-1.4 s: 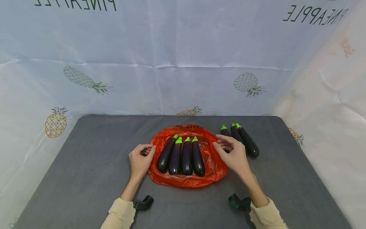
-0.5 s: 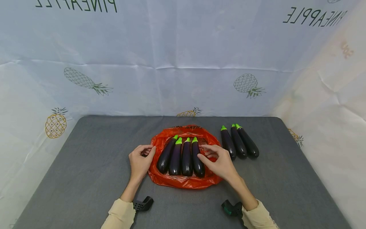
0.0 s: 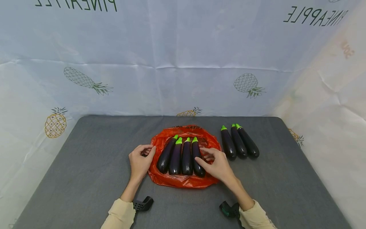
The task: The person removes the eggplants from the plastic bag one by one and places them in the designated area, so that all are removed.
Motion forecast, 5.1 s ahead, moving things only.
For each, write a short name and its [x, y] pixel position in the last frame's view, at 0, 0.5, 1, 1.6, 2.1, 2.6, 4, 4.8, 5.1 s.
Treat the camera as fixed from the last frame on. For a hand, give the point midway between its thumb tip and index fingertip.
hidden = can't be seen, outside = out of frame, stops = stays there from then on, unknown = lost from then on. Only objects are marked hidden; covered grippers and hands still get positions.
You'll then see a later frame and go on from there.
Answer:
purple eggplant with green stem: [197, 158] [197, 157] [197, 157] [197, 157] [199, 153] [204, 148] [226, 137] [238, 133] [244, 132]
right hand: [198, 156] [196, 156] [196, 157] [197, 155] [199, 152] [204, 148] [228, 139] [241, 136] [247, 134]

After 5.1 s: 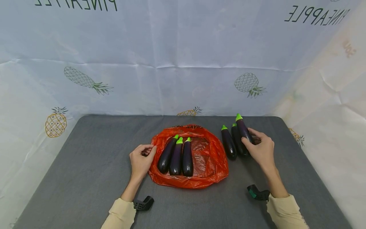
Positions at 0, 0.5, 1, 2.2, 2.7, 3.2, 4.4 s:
purple eggplant with green stem: [245, 132] [253, 130] [257, 132] [258, 139] stops
right hand: [248, 134] [258, 132] [262, 133] [262, 139] [262, 139] [265, 138] [265, 137]

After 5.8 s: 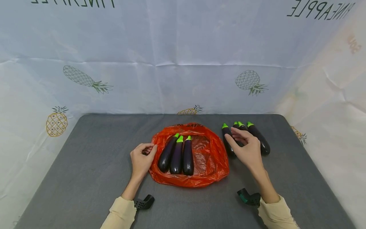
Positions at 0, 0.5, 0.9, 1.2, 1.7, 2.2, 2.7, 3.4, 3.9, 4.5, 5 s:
purple eggplant with green stem: [188, 156] [188, 156] [188, 156] [188, 156] [188, 156] [188, 156] [188, 155] [190, 155] [190, 154] [196, 148] [208, 141]
right hand: [230, 134] [214, 138] [200, 144] [193, 148] [188, 153] [186, 154] [187, 155] [188, 153] [189, 152] [195, 147] [208, 141]

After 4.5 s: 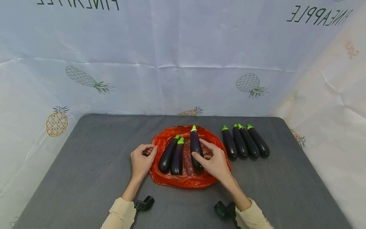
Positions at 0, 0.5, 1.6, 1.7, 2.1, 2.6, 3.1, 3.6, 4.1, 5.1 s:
purple eggplant with green stem: [197, 149] [208, 142] [243, 130] [247, 129] [261, 128] [269, 129] [270, 134] [266, 137] stops
right hand: [196, 148] [209, 142] [246, 133] [250, 132] [265, 131] [274, 131] [274, 136] [272, 138] [272, 138] [272, 134]

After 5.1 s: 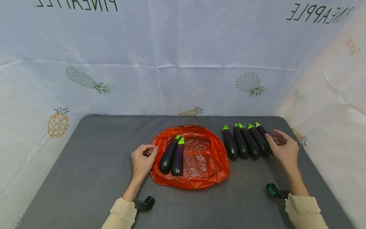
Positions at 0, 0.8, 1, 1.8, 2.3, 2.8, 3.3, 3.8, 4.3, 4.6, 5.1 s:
purple eggplant with green stem: [178, 157] [178, 157] [178, 157] [178, 157] [178, 157] [178, 157] [179, 157] [178, 157] [180, 156] [182, 156] [186, 155]
right hand: [273, 133] [246, 133] [239, 134] [211, 139] [194, 144] [181, 151] [177, 155] [177, 156] [178, 155] [181, 153] [185, 152]

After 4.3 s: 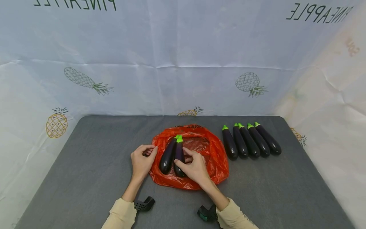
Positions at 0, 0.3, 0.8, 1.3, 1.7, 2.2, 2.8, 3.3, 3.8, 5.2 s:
purple eggplant with green stem: [180, 156] [182, 156] [185, 155] [190, 155] [197, 156] [208, 160] [224, 171] [238, 180] [246, 186] [244, 181]
right hand: [178, 155] [181, 153] [185, 153] [189, 153] [197, 156] [208, 161] [224, 170] [238, 179] [247, 185] [247, 183]

